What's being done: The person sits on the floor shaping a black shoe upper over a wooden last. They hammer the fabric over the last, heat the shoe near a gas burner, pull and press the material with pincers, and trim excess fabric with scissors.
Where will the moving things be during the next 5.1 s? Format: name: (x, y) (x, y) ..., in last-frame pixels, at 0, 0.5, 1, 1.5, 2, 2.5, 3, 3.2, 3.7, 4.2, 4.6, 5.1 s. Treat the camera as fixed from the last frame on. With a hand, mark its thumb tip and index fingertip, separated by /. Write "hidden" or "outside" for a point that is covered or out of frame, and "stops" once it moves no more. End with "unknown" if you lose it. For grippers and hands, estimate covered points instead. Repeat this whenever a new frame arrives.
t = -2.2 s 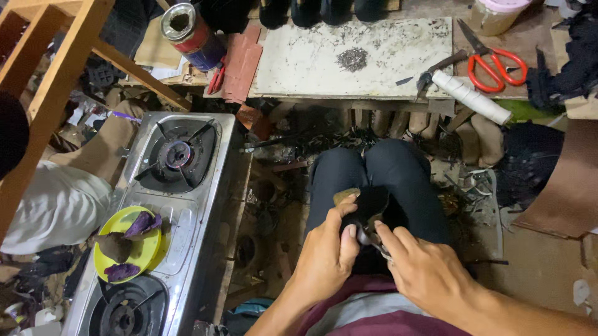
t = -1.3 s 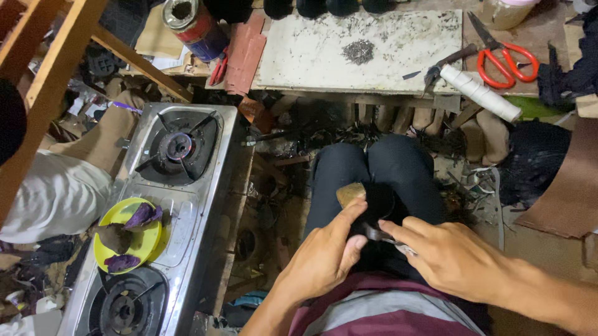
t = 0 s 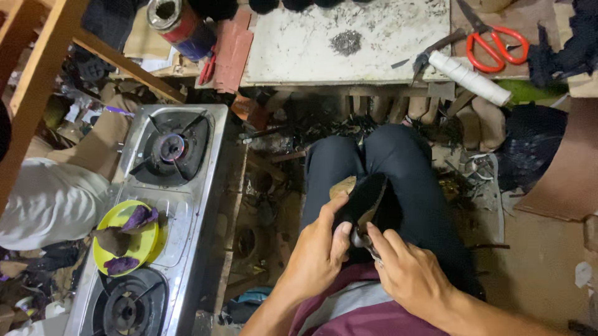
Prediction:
black shoe upper on wooden last: (361, 207) (358, 209) (357, 214) (356, 213) (354, 212) (350, 207) (342, 247) (355, 218) (369, 204) (370, 208) stops
metal pincers with white-wrapped handles: (374, 252) (373, 265) (378, 271) (378, 274) (372, 266) (358, 244) (400, 266) stops
hammer with white-wrapped handle: (455, 70) (455, 70) (455, 70) (455, 70) (455, 70) (455, 70) (455, 70) (455, 70) (505, 50) (514, 143) (491, 109) (399, 163)
left hand: (339, 235)/(338, 212) (341, 234)/(342, 206) (343, 244)/(342, 215) (338, 240)/(340, 213) (337, 241)/(338, 220) (324, 226)/(330, 209) (309, 225)/(316, 223) (326, 169)/(325, 170) (350, 131)/(376, 146) (354, 137)/(378, 153) stops
right hand: (379, 263)/(372, 226) (370, 273)/(365, 256) (377, 285)/(371, 269) (375, 285)/(371, 287) (366, 273)/(373, 275) (362, 257)/(359, 254) (411, 227)/(411, 209) (439, 118)/(449, 98) (493, 82)/(506, 54) (462, 172)/(474, 137) (454, 139)/(454, 114) (404, 176)/(412, 167)

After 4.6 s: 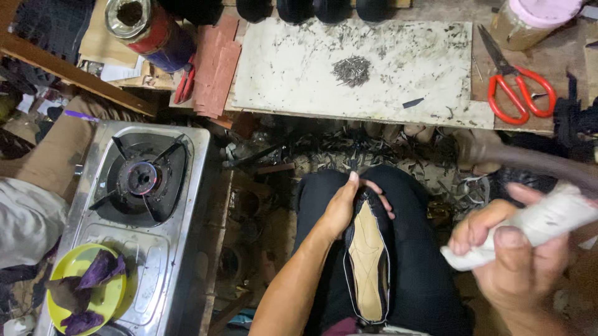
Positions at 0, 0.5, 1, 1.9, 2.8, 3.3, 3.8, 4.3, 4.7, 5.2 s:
black shoe upper on wooden last: (367, 255) (367, 256) (368, 257) (370, 263) (393, 257) (357, 266) (406, 313) (390, 300) (391, 303) (396, 307)
hammer with white-wrapped handle: (537, 219) (405, 220) (461, 228) (469, 124) (475, 127) stops
left hand: (353, 172)/(379, 193) (353, 171)/(380, 193) (351, 172)/(377, 192) (351, 192)/(375, 189) (336, 201)/(366, 166) (303, 191)/(344, 187) (345, 305)/(353, 230) (375, 311)/(378, 237) (370, 311)/(381, 243) (381, 274)/(390, 242)
right hand: (480, 227)/(478, 191) (407, 229)/(415, 216) (432, 239)/(436, 218) (462, 144)/(480, 104) (414, 294)/(415, 253) outside/(396, 292) (404, 330)/(418, 261) (406, 282)/(397, 243) (410, 278)/(404, 248) (418, 262)/(422, 257)

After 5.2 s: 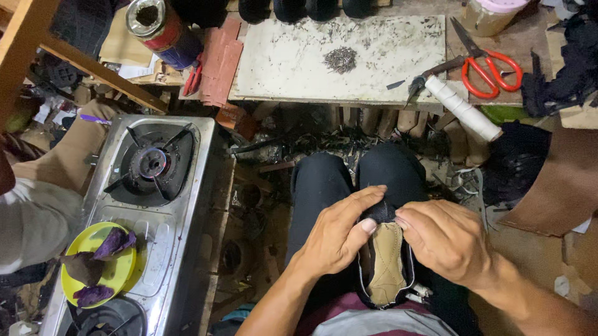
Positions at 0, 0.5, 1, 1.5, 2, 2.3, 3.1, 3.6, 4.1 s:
black shoe upper on wooden last: (385, 254) (396, 257) (394, 257) (398, 259) (400, 259) (397, 260) (368, 250) (365, 290) (359, 256)
metal pincers with white-wrapped handles: (417, 293) (417, 293) (417, 293) (417, 293) (417, 293) (417, 293) (417, 293) (423, 285) (427, 279)
left hand: (370, 225)/(377, 197) (385, 227)/(390, 204) (383, 210)/(391, 201) (392, 214)/(398, 204) (407, 261)/(399, 199) (402, 272)/(391, 199) (367, 238)/(362, 188) (378, 334)/(321, 264) (366, 307)/(348, 213)
right hand: (404, 214)/(406, 207) (424, 240)/(419, 219) (416, 216)/(417, 213) (418, 229)/(420, 215) (418, 250)/(410, 202) (413, 254)/(400, 210) (402, 234)/(394, 218) (388, 284)/(376, 262) (426, 287)/(426, 277)

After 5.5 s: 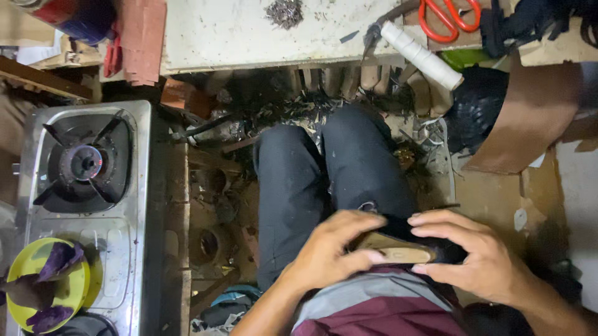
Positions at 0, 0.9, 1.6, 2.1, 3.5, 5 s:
black shoe upper on wooden last: (397, 246) (317, 203) (316, 202) (323, 194) (318, 215) (322, 211)
left hand: (376, 260)/(377, 221) (269, 159)/(322, 155) (268, 160)/(323, 150) (272, 165)/(296, 148) (230, 203)/(270, 156) (241, 158)/(279, 153)
right hand: (421, 269)/(416, 227) (348, 279)/(350, 234) (350, 280)/(354, 227) (364, 244)/(366, 206) (360, 254)/(375, 226) (358, 257)/(362, 215)

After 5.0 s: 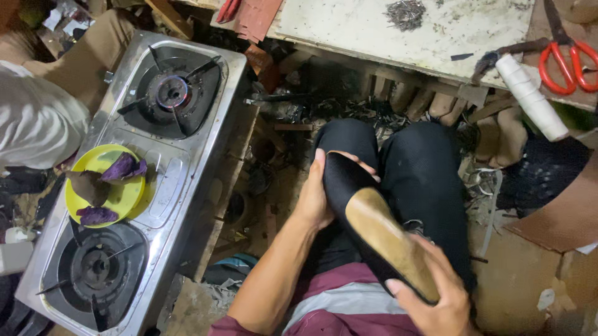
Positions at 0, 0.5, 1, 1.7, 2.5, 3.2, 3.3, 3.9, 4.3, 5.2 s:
black shoe upper on wooden last: (378, 226) (433, 236) (398, 234) (419, 253) (390, 236) (378, 225) (378, 222) (405, 238) (417, 252) (416, 251)
metal pincers with white-wrapped handles: (415, 230) (415, 230) (455, 271) (526, 287) (527, 264) (472, 38) (513, 37) (490, 241) (510, 285) (510, 262)
left hand: (319, 148)/(357, 156) (432, 281)/(459, 214) (402, 219)/(406, 170) (427, 251)/(431, 193) (395, 197)/(392, 168) (379, 207)/(375, 166) (382, 206)/(376, 165) (414, 229)/(412, 184) (423, 252)/(427, 203) (419, 235)/(425, 194)
right hand: (397, 283)/(415, 245) (481, 239)/(440, 226) (429, 284)/(433, 242) (452, 279)/(436, 268) (474, 276)/(472, 263) (455, 62)/(463, 32) (499, 67)/(488, 35) (445, 265)/(440, 261) (460, 293)/(439, 291) (444, 260)/(449, 259)

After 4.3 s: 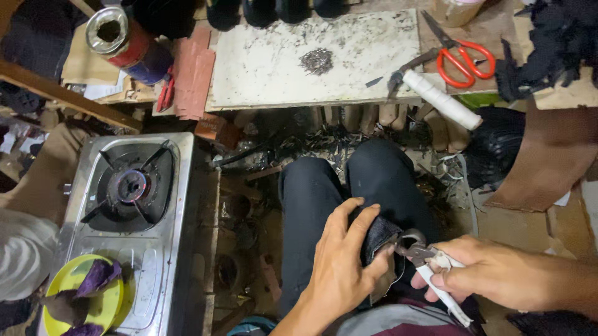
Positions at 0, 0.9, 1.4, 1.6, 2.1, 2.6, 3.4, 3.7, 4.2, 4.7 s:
black shoe upper on wooden last: (381, 257) (382, 255) (378, 241) (382, 220) (340, 188) (344, 184) (348, 178) stops
metal pincers with white-wrapped handles: (430, 267) (415, 247) (413, 220) (428, 217) (357, 234) (346, 229) (364, 212) (370, 207) (370, 205) (387, 194)
left hand: (387, 254)/(374, 209) (379, 240)/(372, 201) (382, 259)/(349, 201) (377, 259)/(355, 217) (314, 220)/(317, 192) (327, 213)/(334, 190) (340, 209)/(344, 181) (345, 208)/(345, 179) (350, 200)/(347, 167) (351, 204)/(350, 168)
right hand: (437, 281)/(423, 285) (414, 255)/(420, 251) (408, 233)/(407, 232) (422, 220)/(419, 224) (362, 243)/(353, 237) (361, 239)/(348, 212) (370, 224)/(357, 200) (377, 221)/(363, 194) (381, 218)/(372, 194) (395, 206)/(386, 183)

